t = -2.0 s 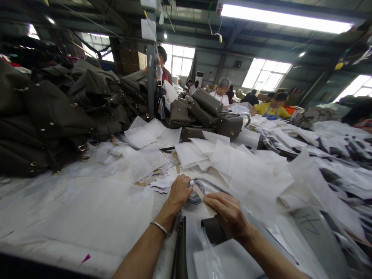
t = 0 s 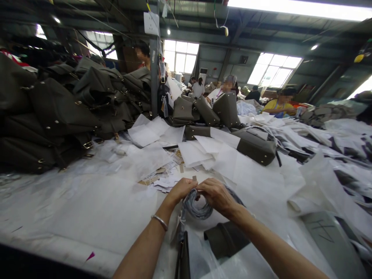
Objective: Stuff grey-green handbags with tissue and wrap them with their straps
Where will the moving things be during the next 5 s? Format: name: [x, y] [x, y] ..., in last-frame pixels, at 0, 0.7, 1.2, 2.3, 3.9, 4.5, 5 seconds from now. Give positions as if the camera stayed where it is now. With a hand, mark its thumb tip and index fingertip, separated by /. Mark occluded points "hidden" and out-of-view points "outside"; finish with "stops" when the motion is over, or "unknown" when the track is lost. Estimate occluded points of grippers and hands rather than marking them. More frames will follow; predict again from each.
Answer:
coiled grey bag strap in clear wrap: [198, 205] [200, 204] [200, 206] [200, 205] [204, 198] [204, 199] [200, 196]
left hand: [200, 182]/[196, 192] [206, 192]/[199, 187] [203, 195]/[200, 190] [197, 196]/[199, 189] [205, 193]/[202, 187] [205, 192]/[203, 187] [202, 189]/[198, 186]
right hand: [200, 190]/[196, 194] [202, 192]/[204, 189] [204, 188]/[202, 189] [202, 194]/[197, 191] unknown

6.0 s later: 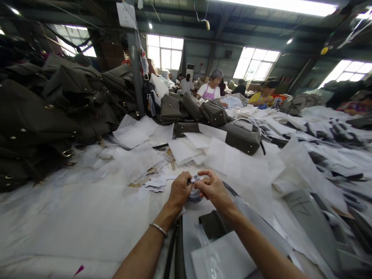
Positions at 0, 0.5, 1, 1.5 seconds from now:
coiled grey bag strap in clear wrap: [196, 191] [194, 195] [196, 200] [195, 196]
right hand: [195, 181]/[198, 175] [194, 183]/[199, 185] [197, 191]/[198, 191] [193, 180]/[191, 177]

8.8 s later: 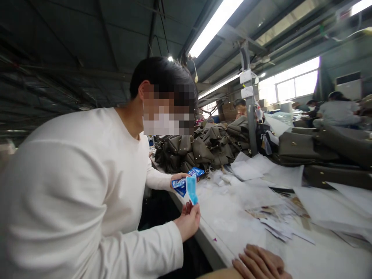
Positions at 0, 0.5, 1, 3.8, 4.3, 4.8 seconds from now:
left hand: [194, 210]/[193, 206] [238, 243]/[236, 245] [275, 272]/[264, 275] [181, 169]/[177, 172] unknown

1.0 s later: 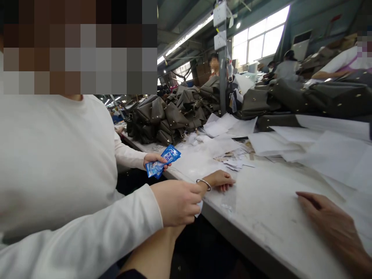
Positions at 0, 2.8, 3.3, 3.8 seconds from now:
left hand: [228, 190]/[222, 194] [147, 134]/[145, 139] unknown
right hand: [301, 196]/[297, 194] [229, 236]/[223, 226] [228, 214]/[230, 216] unknown

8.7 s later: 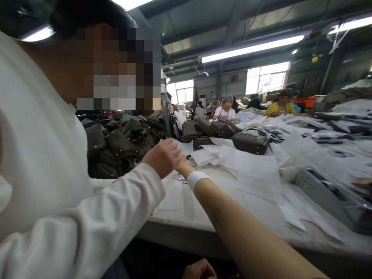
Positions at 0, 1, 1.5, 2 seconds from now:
left hand: [181, 155]/[177, 165] [303, 229]/[303, 206] [342, 237]/outside outside
right hand: [169, 161]/[171, 159] [208, 203]/[213, 200] [230, 202]/[233, 199] [228, 198]/[237, 198]

